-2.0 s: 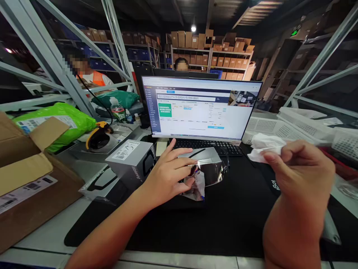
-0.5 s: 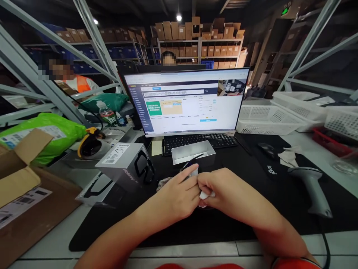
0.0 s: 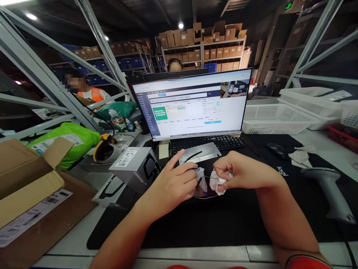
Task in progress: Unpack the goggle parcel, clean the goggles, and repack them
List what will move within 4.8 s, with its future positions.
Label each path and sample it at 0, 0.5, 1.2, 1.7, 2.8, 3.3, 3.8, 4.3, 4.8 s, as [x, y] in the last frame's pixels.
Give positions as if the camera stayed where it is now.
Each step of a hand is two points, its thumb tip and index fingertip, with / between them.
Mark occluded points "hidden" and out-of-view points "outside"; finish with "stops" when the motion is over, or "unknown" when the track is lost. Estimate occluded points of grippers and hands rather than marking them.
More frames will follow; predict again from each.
clear goggles with black arms: [205, 186] [206, 181] [178, 149] [181, 153] [197, 166] [202, 171] [194, 162] [193, 166] [193, 159]
white cleaning tissue: [217, 182] [220, 168] [234, 149] [183, 161] [194, 173] [246, 158] [190, 176] [185, 161] [204, 168]
left hand: [197, 183]/[195, 186] [195, 179]/[192, 182] [174, 163]/[172, 161] [185, 167]/[181, 164] [194, 178]/[188, 178] [194, 178]/[190, 180] [188, 179]/[188, 175] [191, 176]/[189, 175] [189, 170]/[187, 165]
right hand: [217, 191]/[230, 179] [220, 176]/[237, 159] [230, 139]/[246, 139] [184, 170]/[192, 159] [195, 180]/[199, 169] [247, 166]/[246, 160] [194, 197]/[171, 187] [192, 172]/[169, 165] [204, 174]/[211, 168]

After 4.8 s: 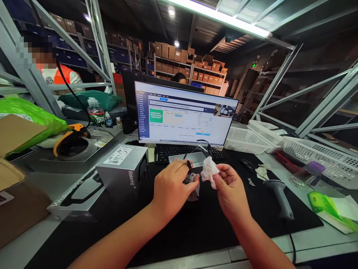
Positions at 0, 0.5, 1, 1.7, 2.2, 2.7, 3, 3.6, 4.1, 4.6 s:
clear goggles with black arms: [199, 162] [196, 146] [188, 170] [197, 175] [196, 167] [192, 164] [188, 160] [192, 173] [197, 169] [191, 161]
white cleaning tissue: [209, 170] [205, 153] [186, 173] [206, 167] [207, 148] [210, 149] [197, 158] [190, 167] [200, 160] [206, 160]
left hand: [194, 172]/[194, 167] [196, 185]/[196, 157] [181, 176]/[193, 146] [182, 169]/[187, 157] [179, 169]/[187, 157] [177, 163]/[184, 150] [175, 162]/[181, 150] [181, 168]/[185, 153] [188, 171]/[193, 158] [182, 166]/[185, 152]
right hand: [212, 175]/[214, 171] [202, 152]/[214, 154] [188, 173]/[187, 173] [209, 177]/[212, 174] [212, 154]/[204, 144] [212, 164]/[197, 154] [197, 177]/[182, 169] [191, 172]/[190, 166] [202, 165]/[201, 160] [212, 162]/[205, 157]

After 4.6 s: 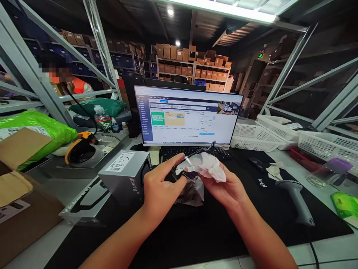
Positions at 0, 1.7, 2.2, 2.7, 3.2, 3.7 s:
white cleaning tissue: [207, 165] [322, 179] [337, 157] hidden hidden hidden
right hand: [213, 168]/[206, 161] [324, 185]/[320, 180] [345, 165]/[335, 160] [295, 135]/[290, 131] [212, 160]/[203, 150] [214, 161]/[207, 159]

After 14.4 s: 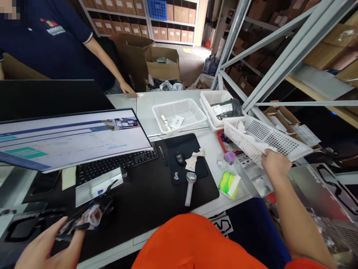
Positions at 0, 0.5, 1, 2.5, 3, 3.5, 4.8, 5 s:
clear goggles with black arms: hidden [84, 235] [92, 260] [123, 209] [120, 206] [117, 203] [104, 228] [117, 229]
white perforated basket of tissues: [264, 140] hidden hidden [245, 144] stops
small spray bottle: hidden hidden hidden [205, 129] [203, 138] [200, 151] [159, 225] [160, 222]

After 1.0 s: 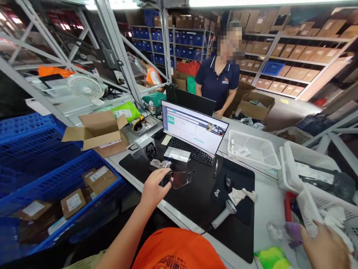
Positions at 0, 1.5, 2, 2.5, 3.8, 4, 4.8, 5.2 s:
clear goggles with black arms: [178, 179] [188, 174] [188, 171] [189, 167] [184, 171] [189, 178] [190, 185] [191, 184]
small spray bottle: hidden [275, 176] [270, 180] [264, 185] [218, 195] [214, 196] [202, 191] [202, 188]
left hand: [169, 177]/[171, 170] [183, 172]/[182, 166] unknown

